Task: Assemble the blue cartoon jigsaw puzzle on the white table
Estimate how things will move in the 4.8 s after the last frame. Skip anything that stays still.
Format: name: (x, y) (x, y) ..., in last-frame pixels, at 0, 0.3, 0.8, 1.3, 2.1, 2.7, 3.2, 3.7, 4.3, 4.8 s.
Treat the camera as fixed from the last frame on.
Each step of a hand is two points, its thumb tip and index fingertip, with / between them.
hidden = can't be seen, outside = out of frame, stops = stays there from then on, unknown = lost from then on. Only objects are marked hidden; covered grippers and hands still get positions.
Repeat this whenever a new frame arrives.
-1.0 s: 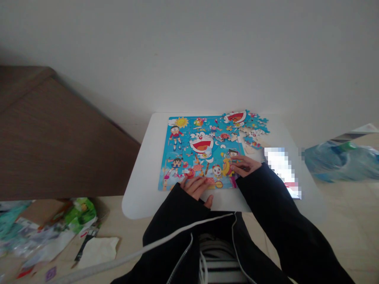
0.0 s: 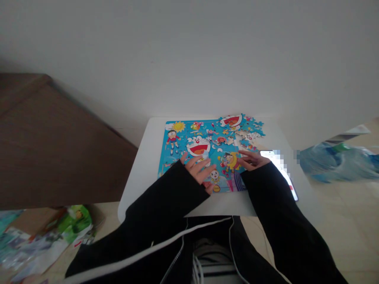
yellow and orange joined puzzle section: (233, 161) (253, 141) (241, 122) (237, 129) hidden hidden hidden (225, 135) stops
joined puzzle section with Doraemon's red mouth: (232, 121) (232, 121) (227, 128) (227, 132) (229, 130) (230, 128) (245, 119) (245, 120) stops
small blue puzzle piece with cartoon legs: hidden hidden hidden hidden hidden hidden hidden hidden (200, 137) (191, 141)
left hand: (214, 183)/(218, 167) (225, 153)/(230, 140) (213, 155)/(216, 144) (209, 149)/(210, 132) unknown
right hand: (237, 158)/(238, 151) (257, 139)/(257, 132) (241, 121)/(240, 117) (236, 129)/(236, 125) (231, 145)/(223, 122) (229, 141)/(228, 120) (244, 131)/(237, 112) (243, 124)/(241, 113) (205, 143)/(200, 136) (191, 147)/(190, 137)

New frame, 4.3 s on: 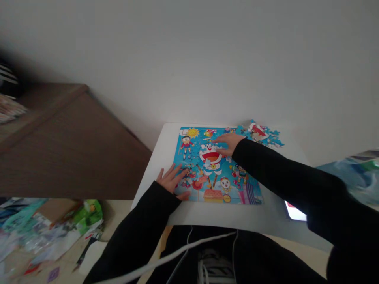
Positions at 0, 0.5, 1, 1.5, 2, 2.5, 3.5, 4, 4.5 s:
small blue puzzle piece with cartoon legs: (212, 144) (202, 148) (204, 145) (204, 146) (208, 145) (187, 150) (185, 152) stops
left hand: (188, 194)/(188, 171) (191, 179)/(188, 164) (186, 151)/(187, 144) (182, 147)/(184, 142) (181, 163)/(180, 152) (184, 165)/(184, 152) (182, 164)/(182, 152) (183, 167)/(183, 156) (181, 166)/(181, 153)
right hand: (217, 151)/(212, 143) (202, 153)/(201, 143) (203, 152)/(202, 144) (202, 152)/(199, 143) (210, 147)/(207, 143) (193, 153)/(188, 149) (192, 157)/(190, 150) (195, 158)/(190, 151) (195, 158)/(191, 152)

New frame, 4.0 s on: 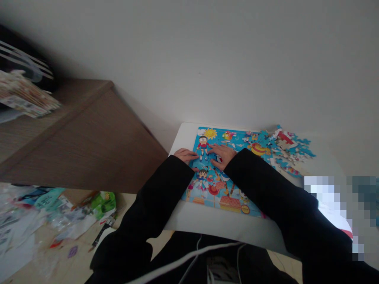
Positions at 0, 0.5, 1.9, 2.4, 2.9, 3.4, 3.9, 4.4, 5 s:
left hand: (199, 169)/(199, 158) (197, 168)/(198, 155) (198, 162)/(198, 154) (197, 161)/(198, 154) (198, 163)/(200, 152) (196, 163)/(197, 149) (197, 161)/(199, 151) (196, 161)/(203, 153) (196, 163)/(206, 154)

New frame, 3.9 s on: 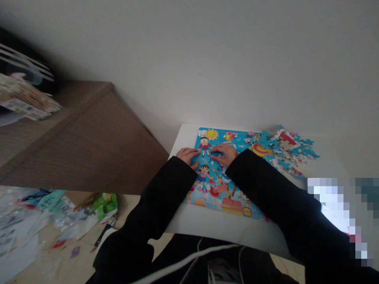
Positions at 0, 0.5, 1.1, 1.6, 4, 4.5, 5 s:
left hand: (198, 162)/(200, 153) (197, 162)/(204, 154) (197, 164)/(207, 155) (199, 164)/(208, 156) (209, 155)/(214, 148) (211, 155)/(217, 147) (206, 152)/(211, 145)

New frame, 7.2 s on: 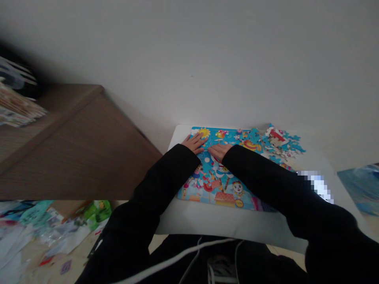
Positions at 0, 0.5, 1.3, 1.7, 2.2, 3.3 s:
left hand: (203, 149)/(207, 138) (206, 152)/(208, 140) (205, 151)/(207, 141) (204, 157)/(207, 141) (207, 161)/(206, 140) unknown
right hand: (212, 150)/(209, 150) (226, 160)/(221, 158) (223, 166)/(219, 165) (223, 166)/(219, 165) (239, 154)/(237, 154) (241, 152)/(237, 140)

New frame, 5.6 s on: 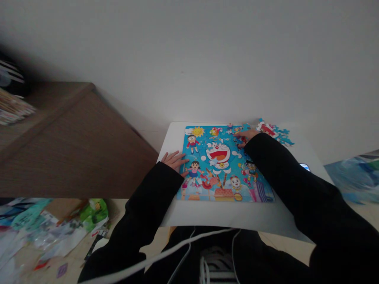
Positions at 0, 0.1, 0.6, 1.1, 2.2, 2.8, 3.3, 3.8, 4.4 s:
small puzzle piece with cartoon face fragment: (239, 140) (239, 139) (237, 141) (210, 160) (191, 169) stops
left hand: (188, 172)/(188, 160) (188, 172)/(188, 160) (187, 172)/(187, 160) (180, 184)/(177, 169) (185, 173)/(184, 169) (180, 172)/(184, 172) (186, 175)/(186, 172) (187, 174)/(188, 171) (184, 173)/(185, 171)
right hand: (238, 144)/(233, 135) (241, 141)/(236, 135) (236, 147)/(233, 141) (212, 167)/(208, 160) (194, 170)/(192, 167) (194, 169)/(192, 167) (195, 165)/(193, 166) stops

